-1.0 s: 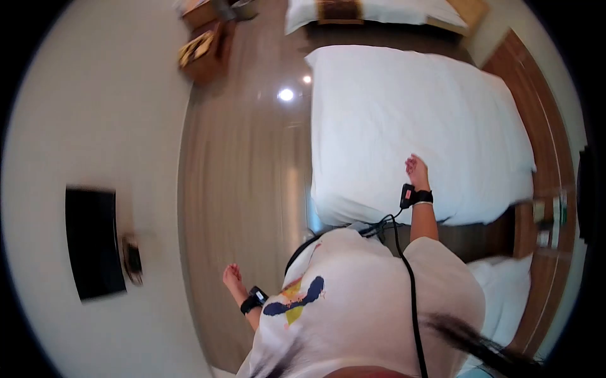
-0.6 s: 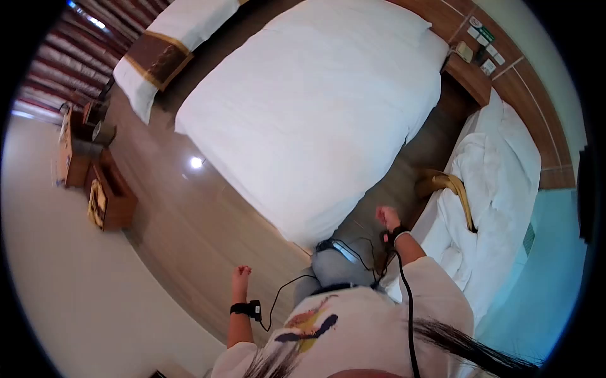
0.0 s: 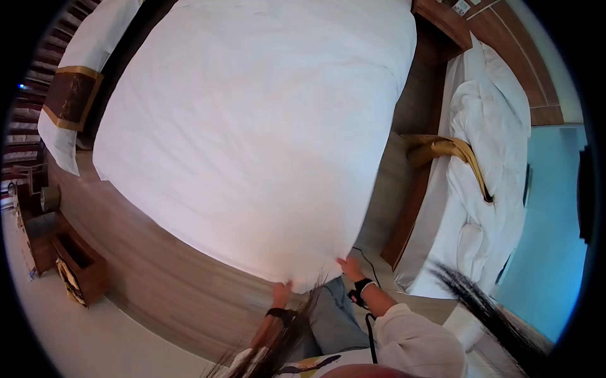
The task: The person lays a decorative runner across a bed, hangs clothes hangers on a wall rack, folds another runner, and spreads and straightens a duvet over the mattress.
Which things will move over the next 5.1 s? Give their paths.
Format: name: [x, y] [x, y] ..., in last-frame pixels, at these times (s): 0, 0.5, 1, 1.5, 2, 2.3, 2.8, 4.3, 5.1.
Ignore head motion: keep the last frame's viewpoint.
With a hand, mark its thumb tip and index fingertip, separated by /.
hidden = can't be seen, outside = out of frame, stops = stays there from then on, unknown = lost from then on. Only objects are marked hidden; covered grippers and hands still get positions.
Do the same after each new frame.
white duvet: [260, 128] [249, 90] [249, 90] [249, 90] [249, 90] [242, 97] [312, 186] stops
left hand: [291, 279]/[285, 287] [184, 301]/[190, 301] [102, 284]/[106, 282] [89, 212]/[92, 213] [101, 154]/[103, 145] [120, 164]/[121, 164] [108, 158]/[108, 163] outside outside
right hand: [336, 258]/[339, 258] [359, 296]/[356, 297] [264, 301]/[264, 295] [219, 242]/[219, 239] [159, 211]/[163, 211] [132, 177]/[128, 182] [119, 188]/[119, 190] [90, 83]/[99, 87] [166, 46]/[168, 50]

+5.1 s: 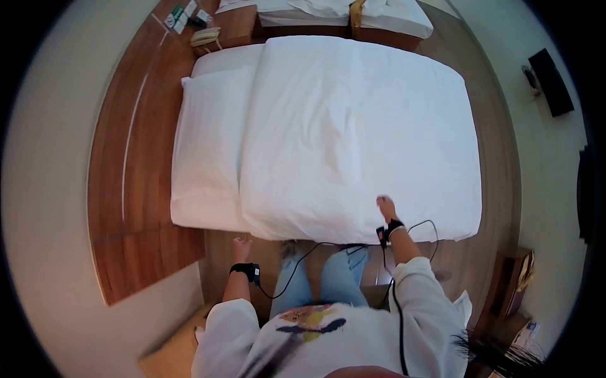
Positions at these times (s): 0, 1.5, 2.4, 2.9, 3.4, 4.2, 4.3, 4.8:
left hand: [250, 238]/[239, 237] [226, 268]/[230, 271] [288, 227]/[296, 224] [505, 267]/[504, 267] [538, 243]/[536, 245] [567, 251]/[565, 253] [570, 246]/[567, 248] [571, 227]/[570, 229]
right hand: [379, 196]/[378, 197] [394, 280]/[396, 282] outside/[402, 376] outside outside [505, 358]/[505, 357] [517, 347]/[517, 345] [537, 313]/[537, 311]

